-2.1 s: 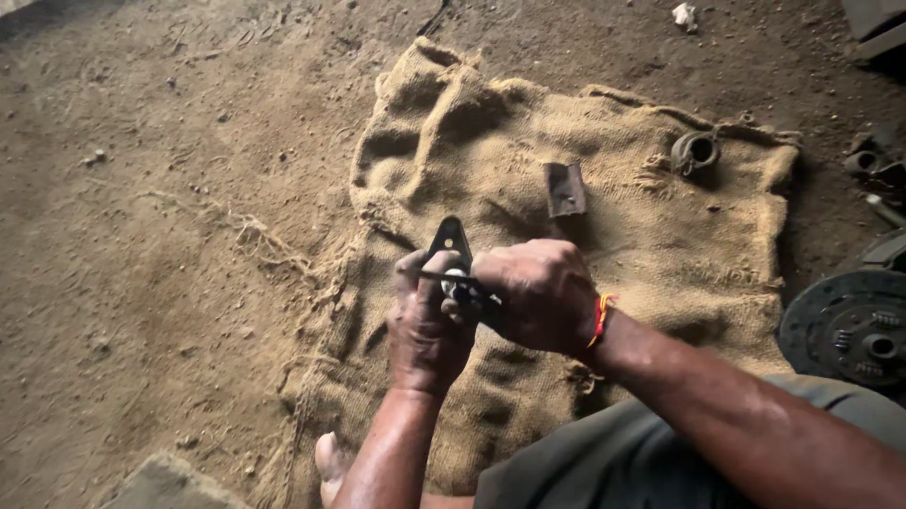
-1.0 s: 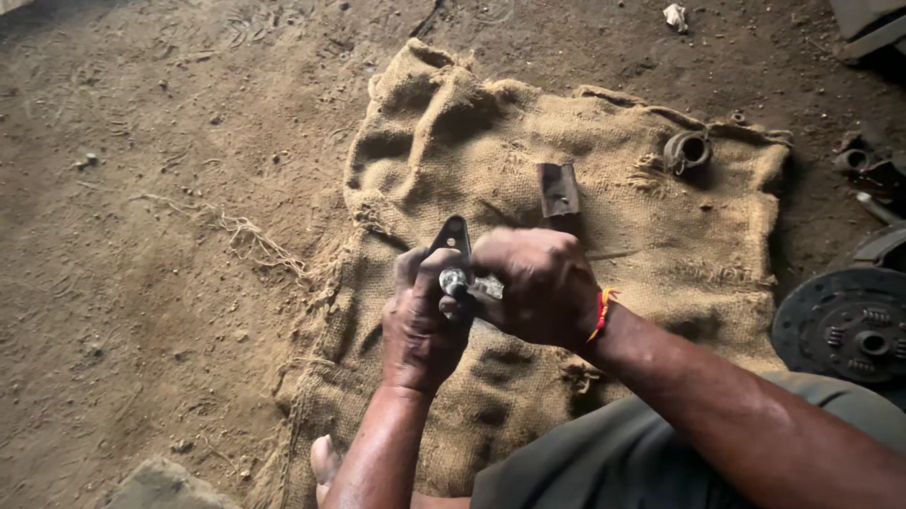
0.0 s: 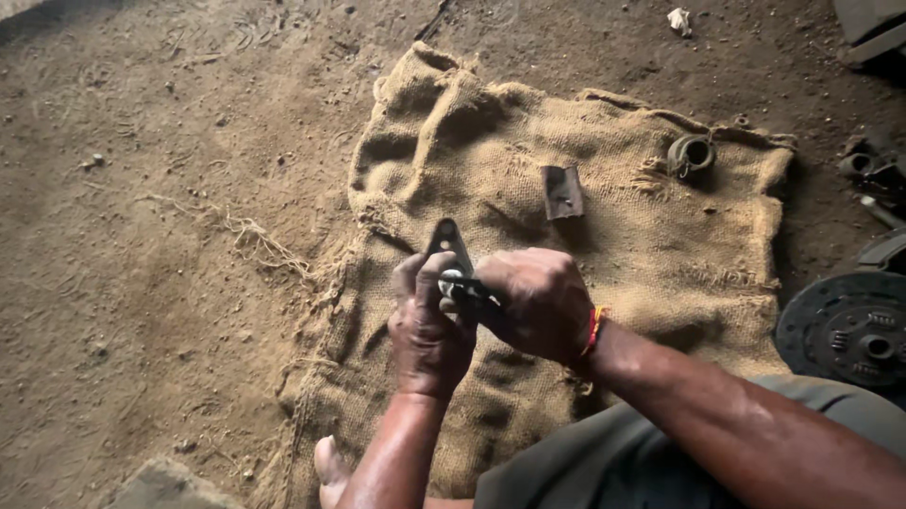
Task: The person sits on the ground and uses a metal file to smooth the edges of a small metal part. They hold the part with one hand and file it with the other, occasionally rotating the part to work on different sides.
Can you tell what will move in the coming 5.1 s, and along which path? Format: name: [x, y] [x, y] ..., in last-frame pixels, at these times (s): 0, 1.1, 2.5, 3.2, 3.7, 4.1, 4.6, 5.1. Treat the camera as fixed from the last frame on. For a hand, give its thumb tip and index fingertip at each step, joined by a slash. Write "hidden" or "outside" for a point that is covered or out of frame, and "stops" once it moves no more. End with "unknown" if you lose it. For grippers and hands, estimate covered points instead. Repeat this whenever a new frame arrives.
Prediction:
metal cylinder part with black flange and rod: [450, 273] [448, 278] [470, 275] [471, 275] [475, 277] [465, 278] [472, 286] [474, 289]
flat hacksaw blade file: [469, 284] [453, 282] [460, 260] [461, 256] [475, 261] [490, 215] [463, 268] [627, 255]
left hand: [465, 287]/[448, 256] [448, 289]/[439, 255] [469, 291]/[480, 245] [469, 293]/[483, 249] [471, 275]/[476, 255] [472, 285]/[463, 250] [479, 302]/[470, 264] [474, 296]/[475, 264]
right hand: [453, 301]/[477, 286] [450, 301]/[475, 292] [458, 294]/[487, 260] [455, 297]/[495, 265] [462, 293]/[499, 274] [483, 285]/[502, 230] [466, 334]/[493, 267] [474, 301]/[494, 276]

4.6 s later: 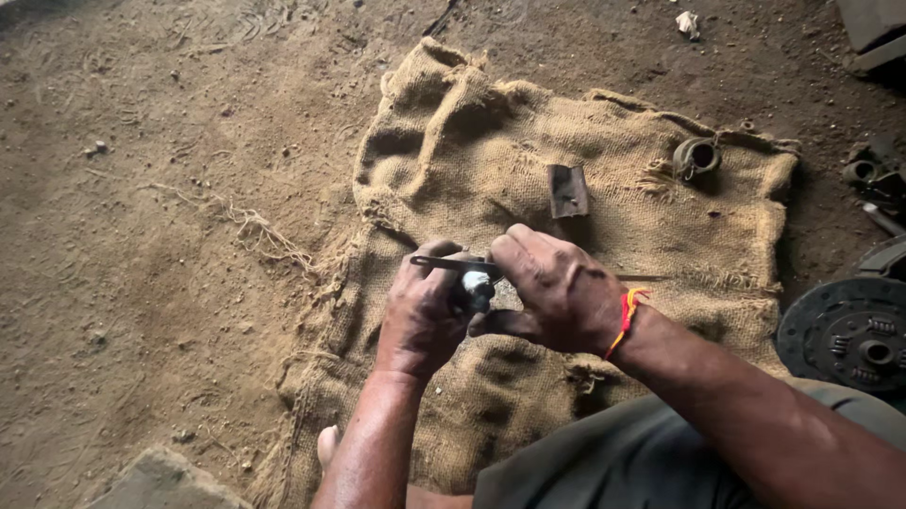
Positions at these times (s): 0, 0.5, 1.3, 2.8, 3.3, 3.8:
flat hacksaw blade file: [470, 264] [634, 255] [474, 268] [627, 289] [618, 269] [469, 267]
left hand: [483, 300]/[475, 261] [479, 293]/[481, 261] [479, 289]/[478, 265] [478, 292]/[425, 236] [476, 286]/[431, 242] [464, 282]/[431, 243]
right hand: [471, 331]/[500, 264] [479, 298]/[500, 273] [472, 297]/[504, 265] [469, 305]/[500, 261] [471, 303]/[493, 288] [470, 333]/[492, 264]

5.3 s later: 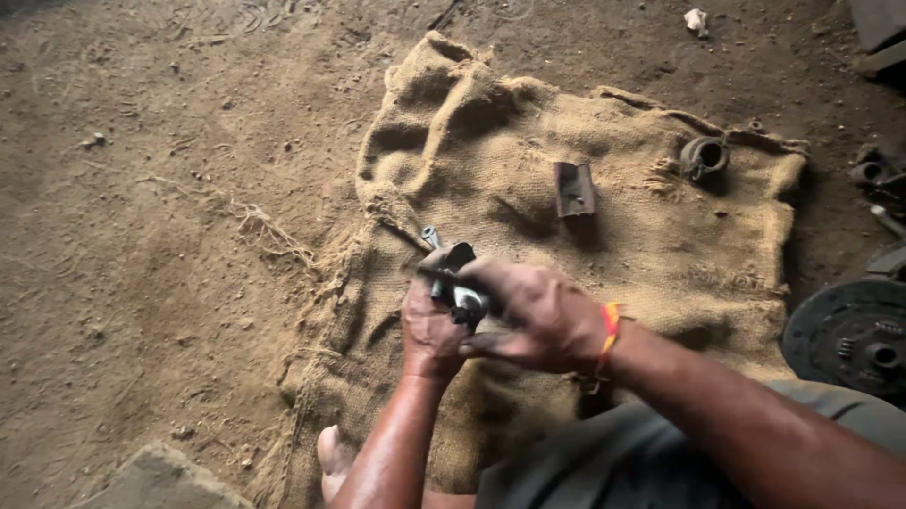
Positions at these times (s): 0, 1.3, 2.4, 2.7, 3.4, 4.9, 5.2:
flat hacksaw blade file: [447, 277] [649, 311] [667, 303] [664, 300] [663, 279] [648, 283] [667, 297]
left hand: [486, 286]/[452, 246] [489, 289]/[464, 250] [493, 288]/[475, 248] [492, 288]/[478, 246] [486, 291]/[472, 254] [498, 300]/[479, 254] [491, 309]/[484, 268]
right hand: [474, 332]/[474, 278] [493, 270]/[506, 279] [495, 279]/[506, 286] [494, 284]/[504, 291] [493, 297]/[510, 295] [514, 289]/[488, 267] [511, 303]/[491, 290]

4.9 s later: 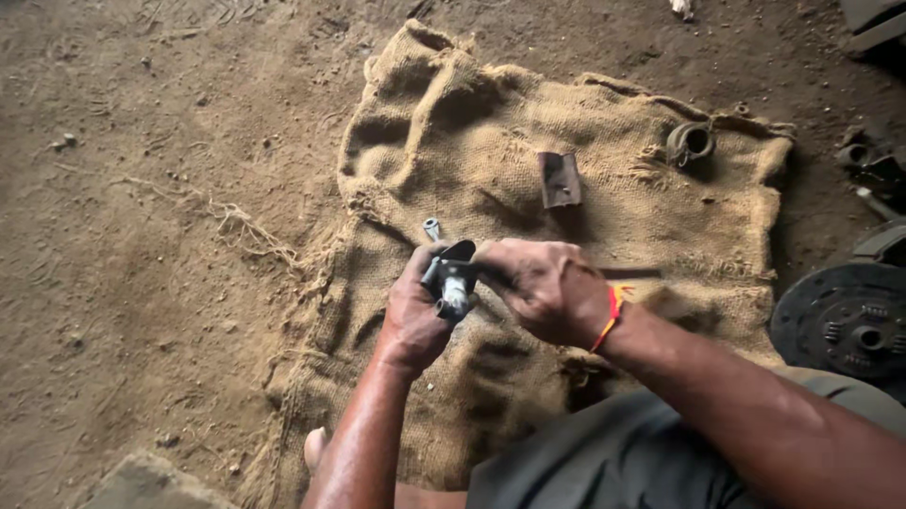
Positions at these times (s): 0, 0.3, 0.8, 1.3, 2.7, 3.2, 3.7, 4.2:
metal cylinder part with black flange and rod: [453, 281] [455, 283] [451, 277] [451, 274] [455, 256] [467, 223] [463, 250] [454, 256]
flat hacksaw blade file: [623, 273] [642, 287] [645, 285] [636, 271] [606, 254] stops
left hand: [478, 293]/[458, 246] [473, 302]/[464, 260] [472, 292]/[459, 253] [467, 282]/[459, 246] [454, 263]/[444, 237] [396, 222]/[408, 244] [458, 241]/[450, 247] [439, 241]/[448, 253]
right hand: [492, 282]/[465, 260] [489, 297]/[469, 284] [496, 275]/[485, 259] [478, 284]/[470, 259] [484, 260]/[475, 264] [495, 240]/[492, 217] [487, 237]/[491, 249] [483, 259]/[481, 234]

